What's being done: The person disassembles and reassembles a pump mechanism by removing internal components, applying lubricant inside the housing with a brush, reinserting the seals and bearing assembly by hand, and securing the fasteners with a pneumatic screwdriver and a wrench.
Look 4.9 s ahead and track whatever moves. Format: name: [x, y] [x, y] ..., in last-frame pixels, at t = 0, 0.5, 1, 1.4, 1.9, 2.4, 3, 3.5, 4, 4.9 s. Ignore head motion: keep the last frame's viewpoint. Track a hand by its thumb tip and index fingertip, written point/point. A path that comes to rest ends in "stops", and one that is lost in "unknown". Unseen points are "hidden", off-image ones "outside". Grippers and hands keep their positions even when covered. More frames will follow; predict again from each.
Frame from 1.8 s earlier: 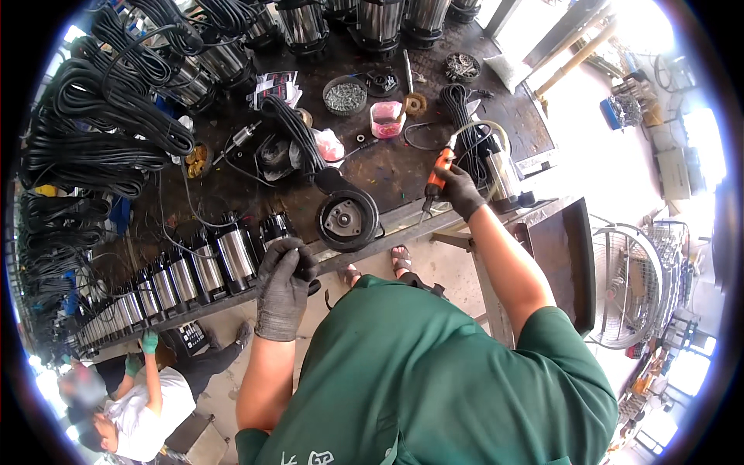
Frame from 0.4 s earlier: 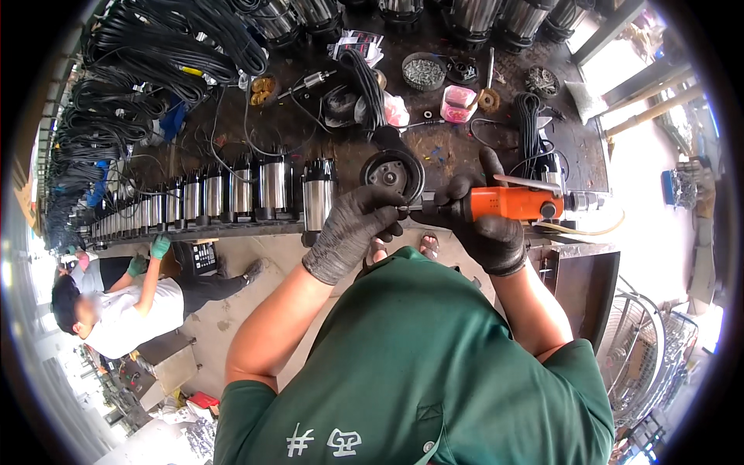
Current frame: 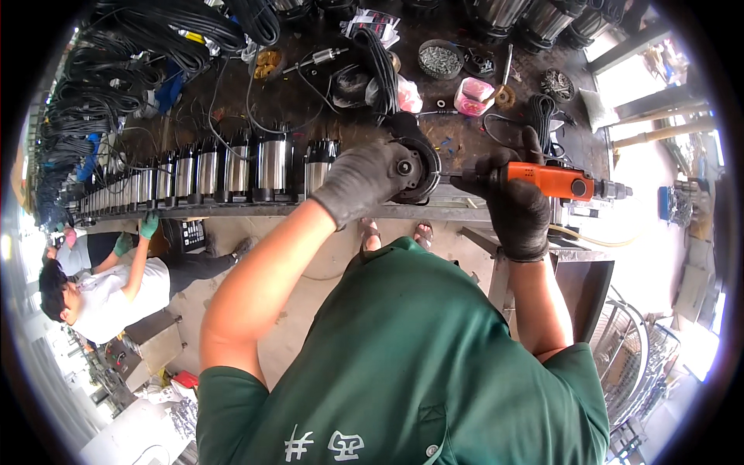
orange pneumatic screwdriver: [544, 181] [526, 165] [497, 157] [471, 138] [450, 146] [451, 140] [457, 136] [455, 140] [443, 136] [506, 138]
yellowish air hose: [604, 243] [638, 205] [634, 170] [628, 117] [634, 132] [643, 140] [641, 132] [639, 131] [635, 152] [630, 182]
left hand: [408, 179]/[405, 160] [403, 182]/[400, 161] [407, 176]/[403, 159] [409, 176]/[405, 159] [410, 175]/[408, 159] [405, 170]/[406, 162] [413, 173]/[408, 160] [414, 174]/[410, 163] [412, 173]/[410, 156] [376, 150]/[384, 148]
right hand: [519, 188]/[519, 127] [487, 168]/[492, 118] [457, 173]/[457, 120] [435, 169]/[430, 134] [413, 172]/[405, 129] [411, 163]/[408, 132] [415, 161]/[414, 132] [414, 166]/[413, 133] [411, 166]/[415, 132] [471, 153]/[458, 129]

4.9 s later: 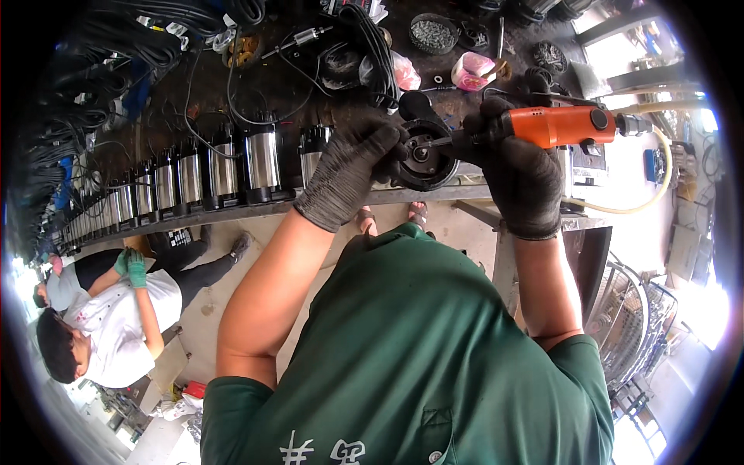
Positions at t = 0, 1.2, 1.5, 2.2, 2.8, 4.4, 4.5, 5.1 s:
orange pneumatic screwdriver: [549, 127] [535, 125] [522, 111] [462, 88] [475, 88] [446, 98] [489, 91] [515, 97]
yellowish air hose: [665, 180] [649, 189] [673, 187] [655, 107] [656, 102] [640, 106] [690, 140] [638, 135]
left hand: [394, 136]/[400, 133] [419, 126]/[416, 129] [409, 137]/[400, 126] [416, 142]/[401, 127] [414, 139]/[400, 124] [364, 156]/[358, 119] [367, 155]/[361, 120] [391, 149]/[382, 102]
right hand: [514, 141]/[495, 114] [502, 136]/[507, 90] [478, 127]/[480, 100] [429, 119]/[432, 91] [427, 110]/[432, 76] [427, 139]/[426, 87] [442, 129]/[443, 83] [487, 115]/[468, 98]

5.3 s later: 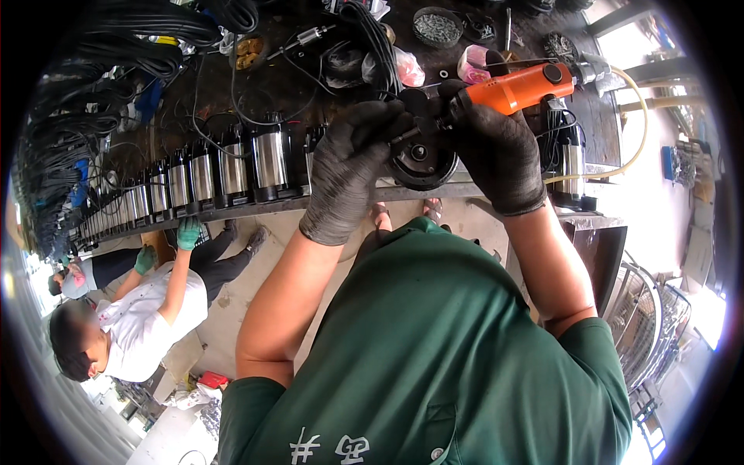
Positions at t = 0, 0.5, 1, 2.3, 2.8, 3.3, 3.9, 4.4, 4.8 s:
orange pneumatic screwdriver: [511, 91] [507, 91] [515, 107] [426, 91] [423, 96] [417, 99] [415, 92] [421, 102] [421, 99]
yellowish air hose: [643, 134] [618, 132] [615, 147] [635, 70] [632, 58] [627, 53] [628, 62] [653, 83] [681, 93]
left hand: [390, 148]/[382, 106] [387, 146]/[406, 122] [396, 149]/[396, 114] [415, 155]/[406, 147] [413, 152]/[404, 144] [412, 153]/[405, 145] [411, 153]/[405, 145] [413, 150]/[405, 144] [417, 154]/[408, 144]
right hand: [479, 109]/[459, 95] [490, 104]/[453, 95] [491, 118]/[465, 105] [388, 134]/[383, 90] [388, 135]/[380, 105] [381, 132]/[380, 112] [382, 130]/[381, 110] [403, 157]/[396, 125] [406, 156]/[399, 113]

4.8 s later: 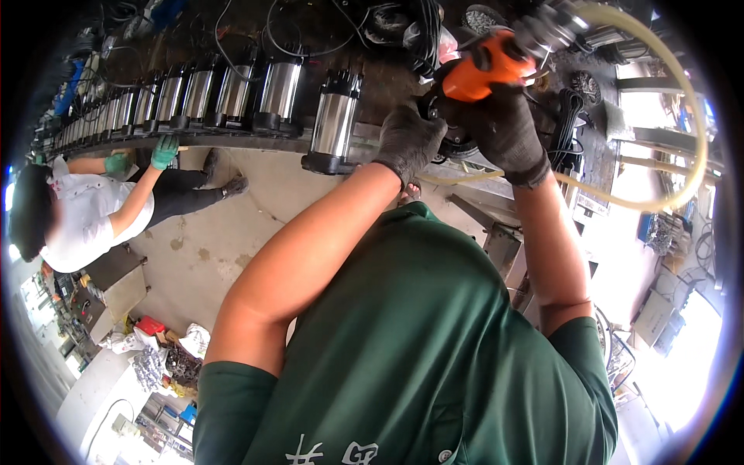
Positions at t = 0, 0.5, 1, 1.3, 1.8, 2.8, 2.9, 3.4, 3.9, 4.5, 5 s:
orange pneumatic screwdriver: [486, 67] [526, 113] [536, 120] [535, 119] [528, 104] [518, 107] [519, 109] [548, 87] [534, 83] [520, 60] [518, 57]
yellowish air hose: [700, 145] [691, 178] [692, 183] [691, 177] [692, 147] [691, 174] [688, 181] [687, 181] [682, 175] [655, 143] [651, 138]
right hand: [453, 113]/[458, 72] [478, 136]/[492, 89] [490, 137]/[497, 110] [487, 140]/[495, 108] [479, 118]/[487, 72] [474, 139]/[483, 106] [475, 140]/[486, 105] [501, 105]/[509, 86] [491, 104]/[500, 84] [470, 69]/[485, 48] [476, 64]/[486, 46]

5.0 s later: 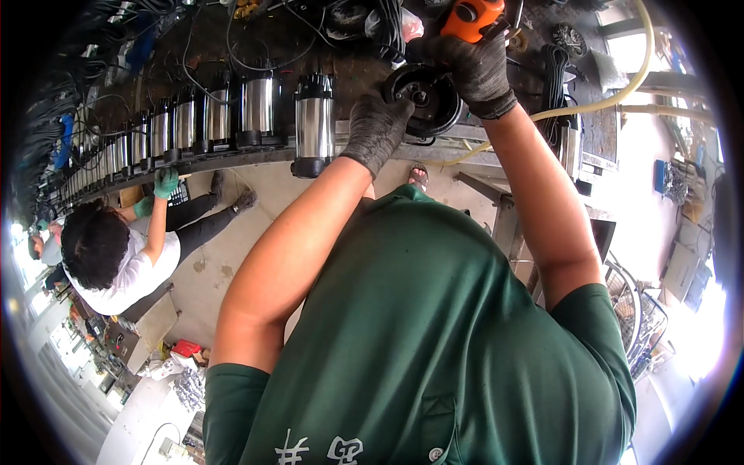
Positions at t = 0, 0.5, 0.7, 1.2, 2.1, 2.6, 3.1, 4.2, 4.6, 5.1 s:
orange pneumatic screwdriver: [471, 17] [474, 22] [579, 37] [501, 106] [485, 89] [483, 89] [487, 95] stops
yellowish air hose: [639, 76] [611, 65] [680, 150] [546, 156] [496, 167] [514, 150] [471, 178] [451, 331] [464, 340] [485, 354]
metal tube air nozzle: hidden hidden hidden hidden hidden hidden hidden [485, 354] [493, 365] [502, 378]
left hand: [408, 102]/[397, 90] [400, 104]/[389, 88] [395, 106]/[387, 92] [389, 107]/[377, 92] [390, 106]/[383, 88] [385, 103]/[373, 84] [400, 101]/[387, 73] [521, 308]/[532, 292] [496, 361]/[505, 370] [500, 382]/[505, 377]
right hand: [427, 37]/[435, 16] [432, 68]/[444, 8] [497, 50]/[505, 21] [472, 90]/[470, 90] [487, 117]/[488, 112] [474, 110]/[475, 108] [491, 138]/[493, 137] [475, 354]/[470, 354] [480, 372]/[482, 364] [492, 385]/[509, 374]

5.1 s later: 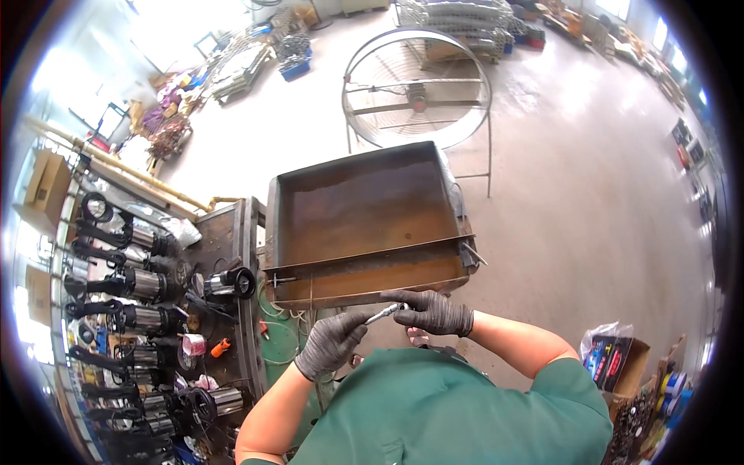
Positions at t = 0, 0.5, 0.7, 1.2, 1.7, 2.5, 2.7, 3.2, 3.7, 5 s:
yellowish air hose: [390, 321] [349, 318] [344, 328] [340, 333] [280, 353] [258, 378] [255, 375] [246, 386] [234, 404] [230, 401]
metal tube air nozzle: [377, 316] [365, 343] [363, 347] [306, 372] [274, 402] [260, 416] [259, 417] [253, 416] hidden hidden
metal T-handle wrench: [473, 252] [473, 252] [473, 252] [467, 247] [488, 247] [392, 277] [356, 287] [251, 310] [179, 401] [189, 414]
left hand: [365, 328]/[370, 316] [354, 354]/[349, 349] [358, 356]/[353, 354] [300, 386]/[302, 372] [275, 419]/[274, 410] [258, 423]/[258, 419] [257, 424]/[256, 420] [252, 421]/[249, 416] [233, 412]/[215, 404] [230, 411]/[217, 404]
right hand: [399, 318]/[387, 294] [388, 339]/[385, 334] [389, 337]/[384, 337] [461, 248]/[464, 235] [496, 244]/[495, 242] [506, 251]/[508, 246] [499, 249]/[502, 248] [264, 295]/[260, 292] [188, 385]/[183, 384] [192, 398]/[193, 403]

